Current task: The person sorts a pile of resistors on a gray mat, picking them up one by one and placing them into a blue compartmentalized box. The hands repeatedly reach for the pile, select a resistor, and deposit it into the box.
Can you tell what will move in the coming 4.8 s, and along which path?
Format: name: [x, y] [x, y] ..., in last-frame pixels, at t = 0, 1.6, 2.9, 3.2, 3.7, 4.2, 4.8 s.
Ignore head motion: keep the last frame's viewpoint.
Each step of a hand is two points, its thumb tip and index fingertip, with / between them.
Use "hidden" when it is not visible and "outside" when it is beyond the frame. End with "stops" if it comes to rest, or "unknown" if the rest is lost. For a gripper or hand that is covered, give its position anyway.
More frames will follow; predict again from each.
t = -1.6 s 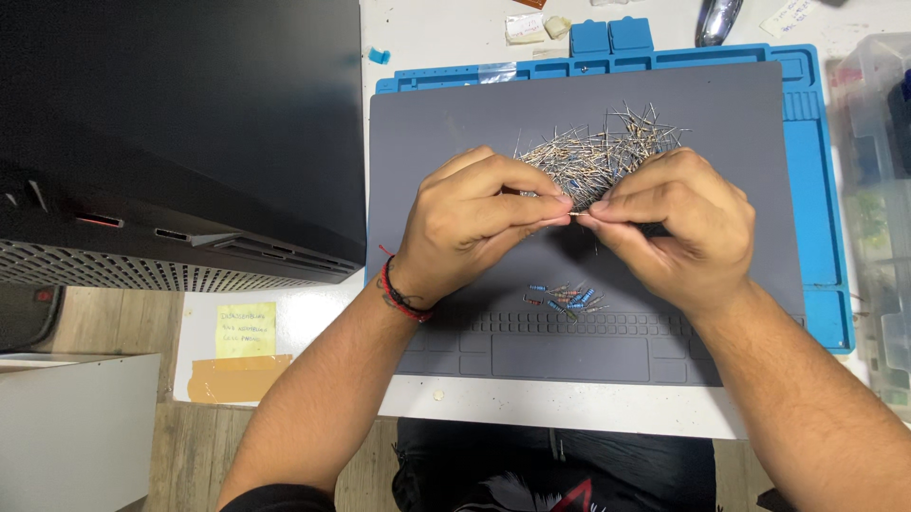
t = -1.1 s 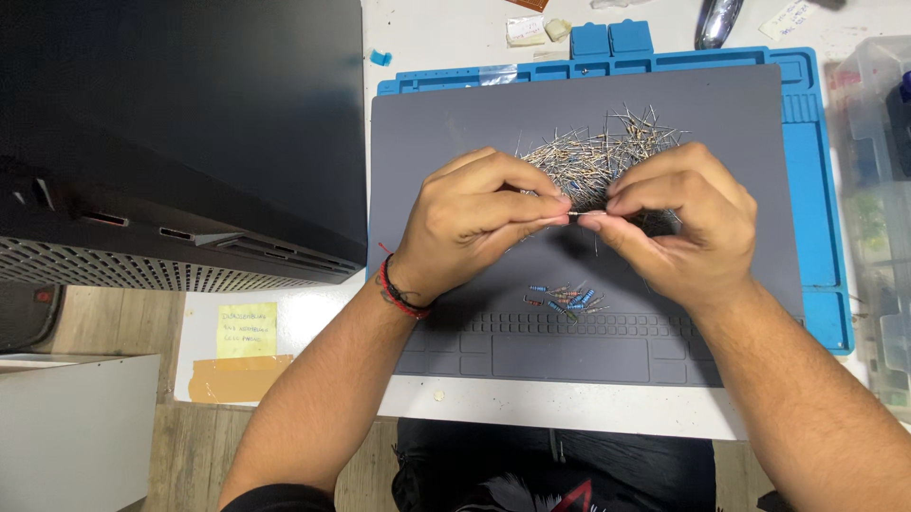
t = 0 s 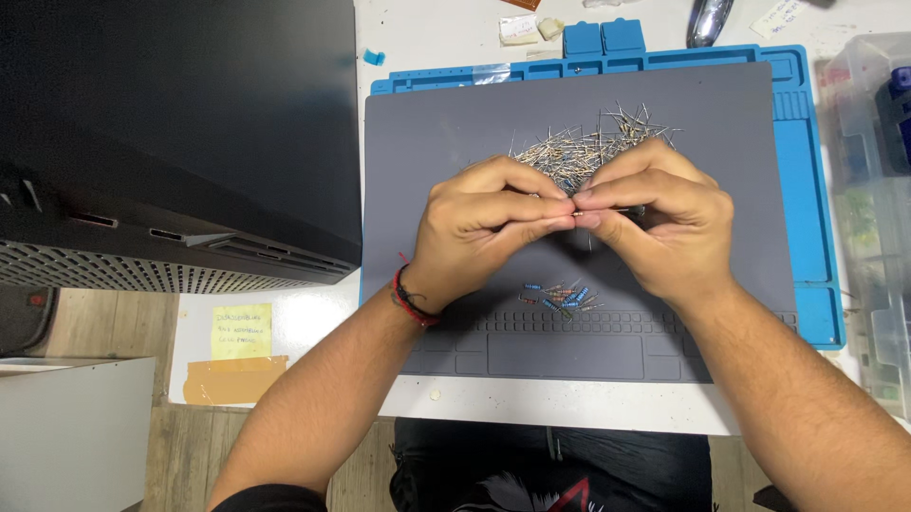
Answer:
left hand: [567, 219]/[571, 212] [553, 218]/[553, 215] [579, 222]/[586, 184] [573, 214]/[584, 203] [566, 215]/[570, 210] [569, 219]/[570, 219] [572, 219]/[575, 212]
right hand: [575, 209]/[582, 200] outside [574, 214]/[575, 207] [585, 205]/[595, 200] [577, 211]/[585, 208] [581, 220]/[585, 223] [588, 217]/[593, 217]

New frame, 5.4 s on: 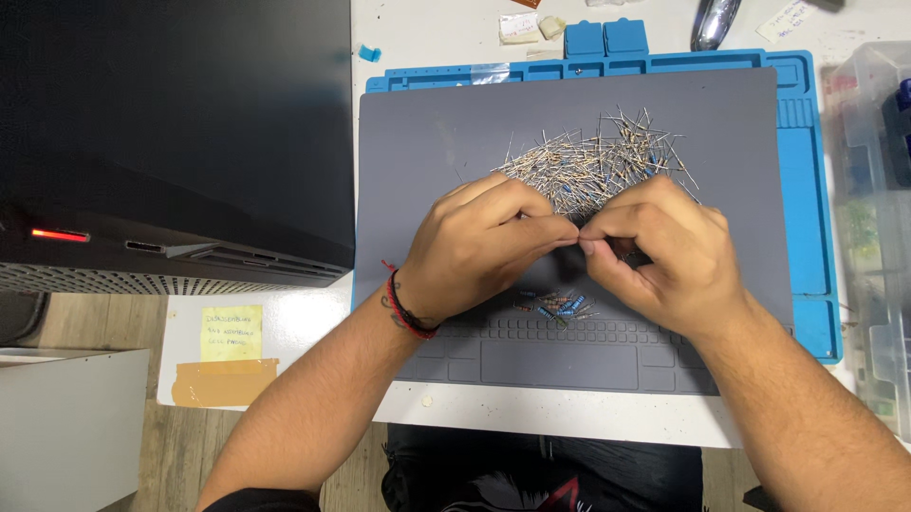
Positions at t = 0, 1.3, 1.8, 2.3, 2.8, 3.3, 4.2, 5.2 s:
left hand: [564, 225]/[570, 234] [561, 230]/[563, 228] [574, 239]/[572, 226] [572, 240]/[569, 237] [579, 251]/[578, 240] [570, 238]/[561, 232] stops
right hand: [589, 232]/[592, 235] [611, 225]/[626, 219] [599, 226]/[605, 234] [589, 238]/[600, 241] [586, 235]/[598, 242] [590, 227]/[602, 235] [598, 221]/[605, 223] [595, 225]/[598, 222]

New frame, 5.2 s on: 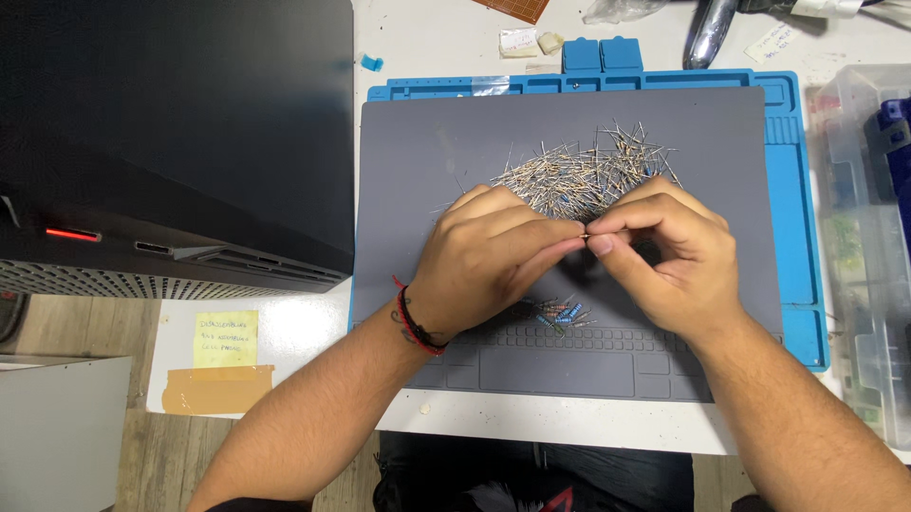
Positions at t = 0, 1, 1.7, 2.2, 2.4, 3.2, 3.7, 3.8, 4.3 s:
left hand: [576, 242]/[577, 238] [573, 248]/[569, 252] [572, 246]/[566, 255] [574, 241]/[572, 234] [570, 244]/[574, 240] [560, 224]/[572, 236] [561, 231]/[583, 246] [574, 243]/[581, 245] [581, 249]/[581, 247]
right hand: [594, 235]/[597, 231] [589, 242]/[590, 242] [597, 236]/[592, 243] [608, 225]/[610, 229] [604, 229]/[608, 231] [594, 247]/[614, 255] [590, 247]/[608, 249] [588, 247]/[603, 252] [587, 246]/[596, 248]

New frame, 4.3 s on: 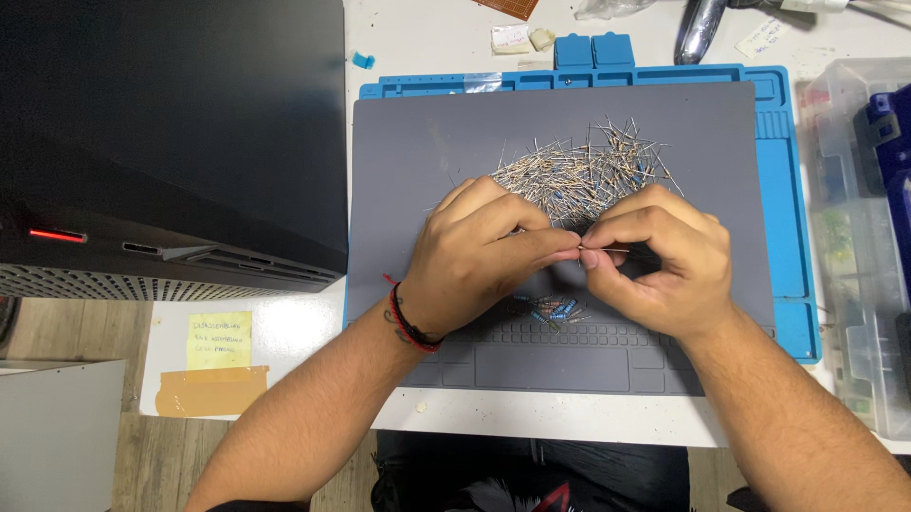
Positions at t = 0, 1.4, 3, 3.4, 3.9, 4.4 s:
left hand: [575, 245]/[574, 243] [572, 249]/[570, 246] [512, 191]/[518, 168] [468, 185]/[447, 185] [444, 267]/[448, 280] [439, 252]/[437, 254]
right hand: [580, 242]/[590, 244] [582, 238]/[592, 247] [819, 226]/[836, 187] [543, 231]/[535, 198] [550, 239]/[550, 232] [552, 241]/[548, 231]

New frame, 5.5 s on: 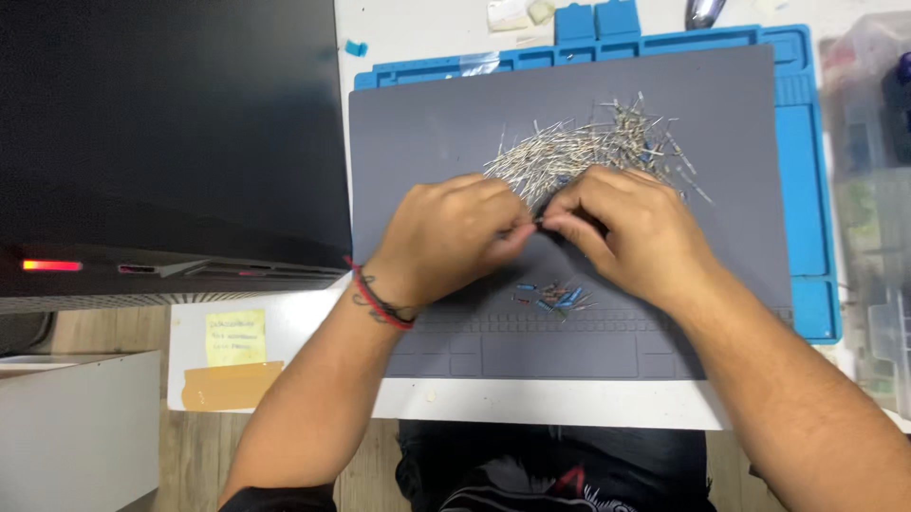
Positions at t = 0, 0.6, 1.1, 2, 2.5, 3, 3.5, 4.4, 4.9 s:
small resistor with wire leads: hidden [579, 175] [582, 173] [560, 203] [565, 209] [562, 216] [563, 216] [569, 232] [568, 229]
left hand: [531, 224]/[505, 230] [483, 245]/[457, 238] [503, 227]/[473, 211] [561, 213]/[560, 194] [540, 193]/[549, 207] [552, 215]/[546, 214] [542, 203]/[549, 217] [556, 224]/[552, 225] [554, 222]/[550, 224]
right hand: [546, 220]/[557, 215] [580, 176]/[589, 175] [584, 171]/[595, 173] [572, 197]/[577, 201] [581, 199]/[584, 207] [561, 221]/[570, 209] [570, 214]/[576, 211] [563, 228]/[584, 231] [568, 224]/[583, 230]

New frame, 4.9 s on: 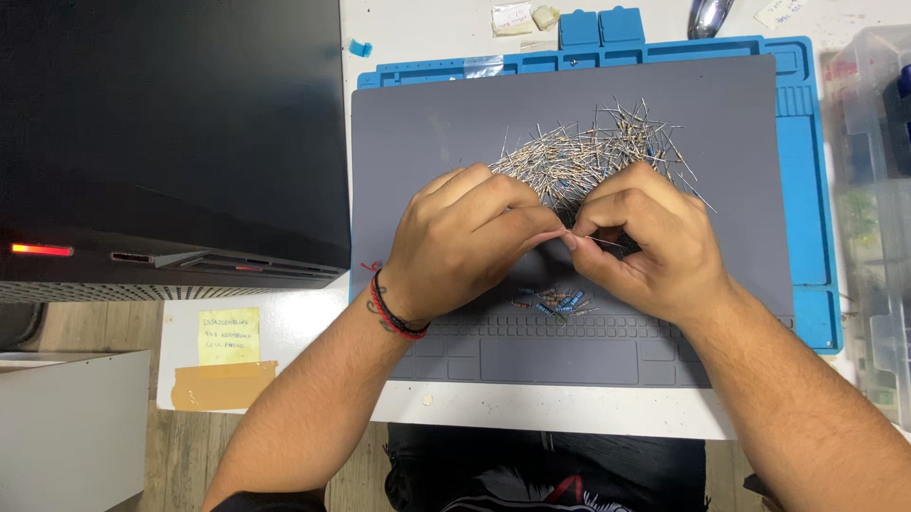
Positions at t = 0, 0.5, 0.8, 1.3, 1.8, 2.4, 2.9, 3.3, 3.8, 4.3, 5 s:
small resistor with wire leads: [569, 232] [568, 222] [570, 224] [567, 224] [572, 226] [606, 213] [569, 229] hidden hidden hidden hidden
left hand: [556, 223]/[552, 226] [551, 218]/[546, 219] [558, 224]/[555, 223] [553, 224]/[550, 228] [556, 224]/[556, 222] [505, 190]/[516, 194] [561, 230]/[561, 225] [494, 165]/[487, 168] [484, 154]/[479, 156] [460, 153]/[483, 189] [466, 155]/[430, 202]
right hand: [569, 227]/[584, 233] [570, 223]/[584, 218] [569, 223]/[580, 220] [568, 223]/[577, 218] [561, 227]/[586, 225] [608, 200]/[639, 207] [573, 238]/[580, 227] outside outside [762, 206]/[752, 182] [536, 226]/[519, 193]

